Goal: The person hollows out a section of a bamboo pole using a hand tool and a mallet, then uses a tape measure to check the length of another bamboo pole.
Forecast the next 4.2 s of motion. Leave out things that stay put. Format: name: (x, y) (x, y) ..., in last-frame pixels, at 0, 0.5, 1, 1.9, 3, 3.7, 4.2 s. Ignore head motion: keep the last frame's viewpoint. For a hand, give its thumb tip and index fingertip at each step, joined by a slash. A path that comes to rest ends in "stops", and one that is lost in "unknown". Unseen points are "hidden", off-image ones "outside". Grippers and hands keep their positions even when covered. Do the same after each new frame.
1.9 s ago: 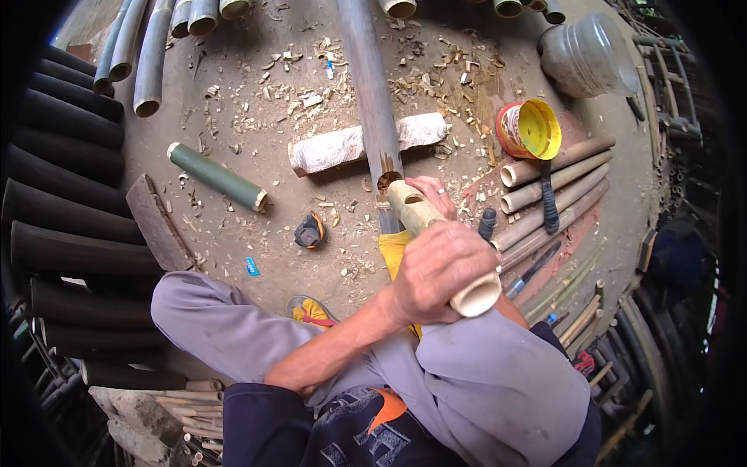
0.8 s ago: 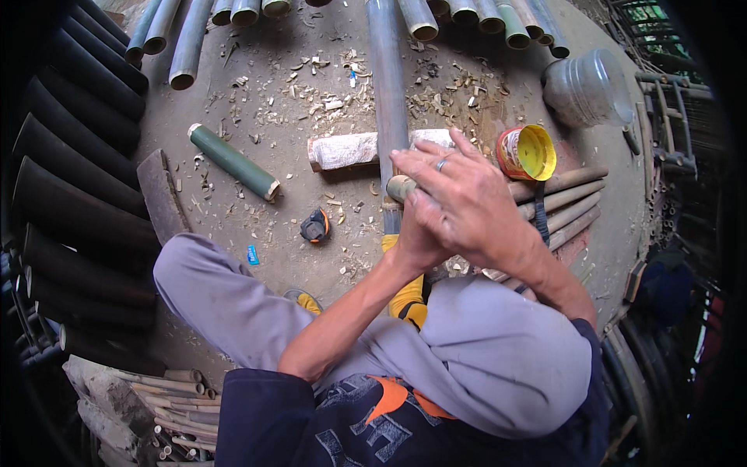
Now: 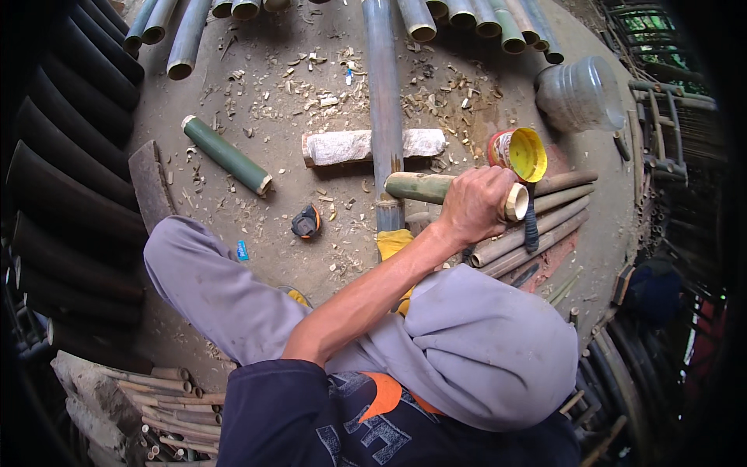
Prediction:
short bamboo tube with two side holes: (453, 191) (452, 193) (452, 193) (410, 210) (430, 201) (426, 212) (268, 155)
thick wooden club mallet: hidden (611, 267) (629, 266) (428, 277) (429, 260) stops
left hand: (508, 212)/(510, 186) (507, 213)/(509, 187) (506, 211)/(507, 185) (449, 224)/(451, 200) (452, 220)/(454, 196) (447, 220)/(444, 210) (297, 133)/(278, 119)
right hand: (456, 261)/(473, 242) (570, 292)/(585, 262) (586, 289)/(612, 251) (435, 263)/(454, 242) (457, 212)/(456, 215) (445, 224)/(449, 229) (514, 212)/(529, 197)

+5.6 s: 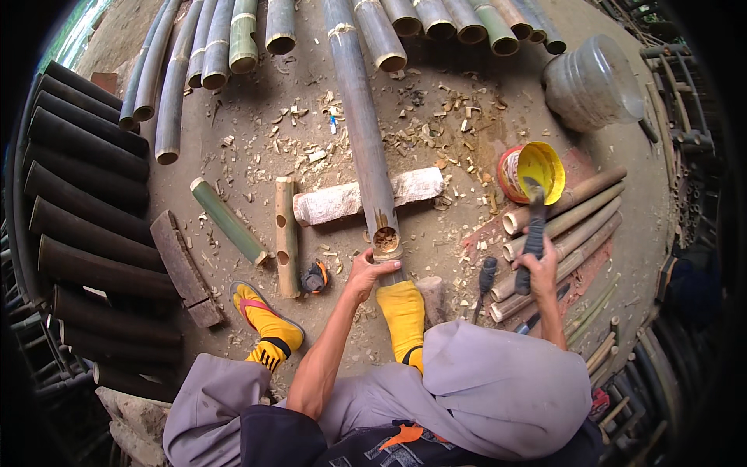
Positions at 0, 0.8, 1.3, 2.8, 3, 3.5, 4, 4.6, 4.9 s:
curved knife with black wrapped handle: (533, 233) (434, 253) (426, 269) (426, 231) (425, 214) (422, 257) (412, 264) (429, 252) (539, 247)
left hand: (399, 263)/(391, 248) (422, 247)/(439, 242) (413, 259)/(426, 264) (394, 242)/(412, 231) (387, 242)/(403, 230) (417, 252)/(431, 255) (413, 256)/(419, 265) (340, 245)/(339, 244) (299, 194)/(279, 184)
right hand: (523, 255)/(526, 230) (464, 257)/(427, 241) (447, 286)/(418, 259) (426, 245)/(417, 228) (413, 240)/(405, 228) (444, 272)/(419, 254) (428, 283)/(424, 262) (451, 264)/(447, 256) (532, 254)/(539, 251)

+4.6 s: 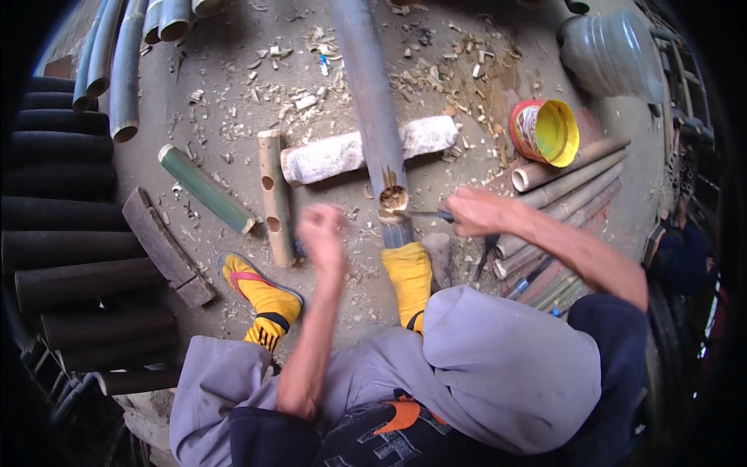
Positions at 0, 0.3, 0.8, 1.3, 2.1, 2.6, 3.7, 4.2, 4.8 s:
short bamboo tube with two side holes: (275, 198) (272, 202) (273, 199) (273, 199) (273, 199) (273, 199) (273, 199) (273, 208) (340, 215)
curved knife with black wrapped handle: (441, 215) (547, 205) (536, 205) (349, 245) (394, 266) (344, 205) (556, 204) (550, 228) (550, 228)
left hand: (337, 208)/(334, 206) (281, 151)/(256, 141) (462, 252)/(447, 199) (312, 275)/(310, 250) (402, 292)/(388, 276) (296, 212)/(307, 196) (278, 176)/(234, 163) (270, 159)/(260, 152) (332, 186)/(329, 146)
right hand: (460, 223)/(455, 214) (537, 210)/(543, 206) (526, 195)/(514, 181) (355, 259)/(334, 234) (392, 276)/(387, 273) (340, 210)/(329, 192) (540, 217)/(553, 209) (402, 240)/(397, 216) (367, 270)/(373, 224)

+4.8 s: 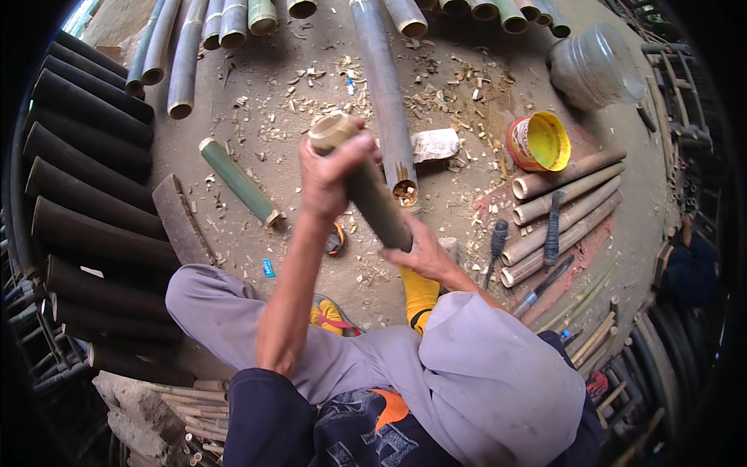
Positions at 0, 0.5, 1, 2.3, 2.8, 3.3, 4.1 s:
short bamboo tube with two side holes: (364, 184) (447, 239) (426, 202) (440, 201) (449, 201) (444, 201) (434, 199)
thick wooden club mallet: (448, 251) (448, 251) (448, 251) hidden (631, 283) (528, 211) (457, 264)
left hand: (363, 141)/(361, 123) (498, 279)/(500, 259) (478, 215)/(465, 186) (497, 217)/(489, 188) (508, 217)/(498, 188) (500, 209)/(490, 185) (464, 209)/(457, 190)
right hand: (382, 252)/(389, 214) (425, 218)/(429, 188) (576, 171)/(578, 111) (542, 287)/(571, 252) (537, 290)/(600, 244) (532, 266)/(575, 213) (453, 310)/(481, 271)

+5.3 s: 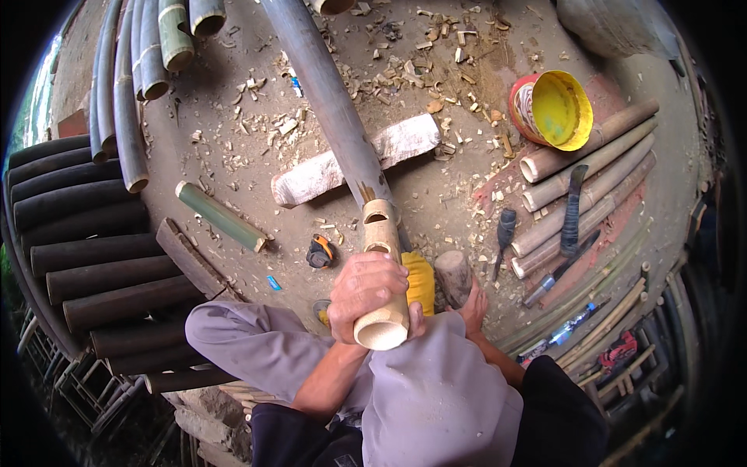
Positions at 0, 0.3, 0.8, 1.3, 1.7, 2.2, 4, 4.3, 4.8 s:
short bamboo tube with two side holes: (381, 269) (377, 270) (384, 271) (380, 271) (389, 271) (393, 267) (265, 174) stops
thick wooden club mallet: (455, 278) (454, 278) (424, 270) stops
curved knife with black wrapped handle: (572, 210) (572, 210) (572, 210) (572, 210) (572, 210) (572, 210) (452, 192) (452, 193) (442, 203)
left hand: (419, 299)/(384, 293) (417, 298)/(382, 292) (408, 296)/(328, 278) (411, 273)/(402, 251) (413, 267)/(405, 249) (429, 279)/(412, 256) (458, 276)/(430, 211) (449, 274)/(428, 214) (409, 202)/(423, 195)
right hand: (447, 308)/(475, 276) (448, 306)/(475, 275) (465, 272)/(479, 244) (364, 330)/(364, 325) (370, 339)/(370, 336) (384, 342)/(381, 336) (428, 225)/(421, 197) (430, 225)/(419, 186) (444, 198)/(423, 194)

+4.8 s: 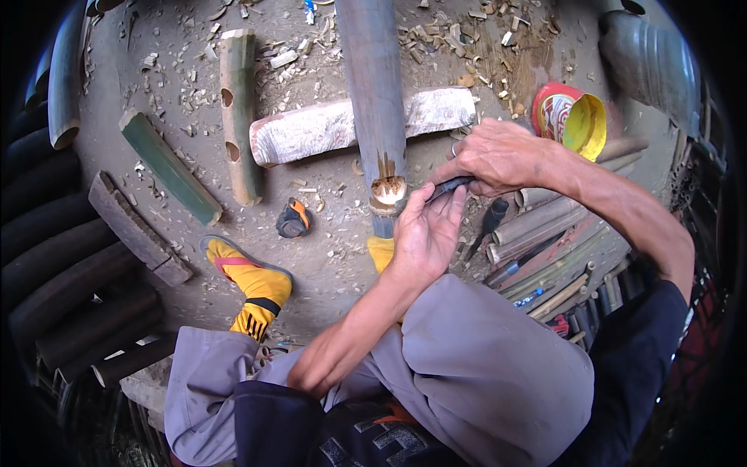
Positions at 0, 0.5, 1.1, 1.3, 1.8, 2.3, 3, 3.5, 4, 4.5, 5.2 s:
curved knife with black wrapped handle: (449, 186) (409, 236) (321, 225) (317, 188) (395, 263) (422, 235) (429, 205) (385, 234) (316, 212) (386, 206) (567, 174)
left hand: (428, 184)/(442, 178) (410, 225)/(413, 226) (268, 243)/(267, 211) (266, 203)/(272, 178) (389, 288)/(379, 268) (424, 255)/(407, 229) (433, 223)/(443, 191) (380, 282)/(371, 258) (285, 235)/(277, 209) (354, 262)/(335, 223) (258, 122)/(212, 111)
right hand: (468, 188)/(443, 178) (412, 253)/(406, 219) (326, 238)/(312, 203) (320, 213)/(312, 178) (404, 276)/(394, 264) (426, 249)/(433, 212) (445, 216)/(430, 190) (384, 264)/(366, 254) (324, 224)/(299, 202) (430, 259)/(497, 202) (558, 183)/(571, 184)

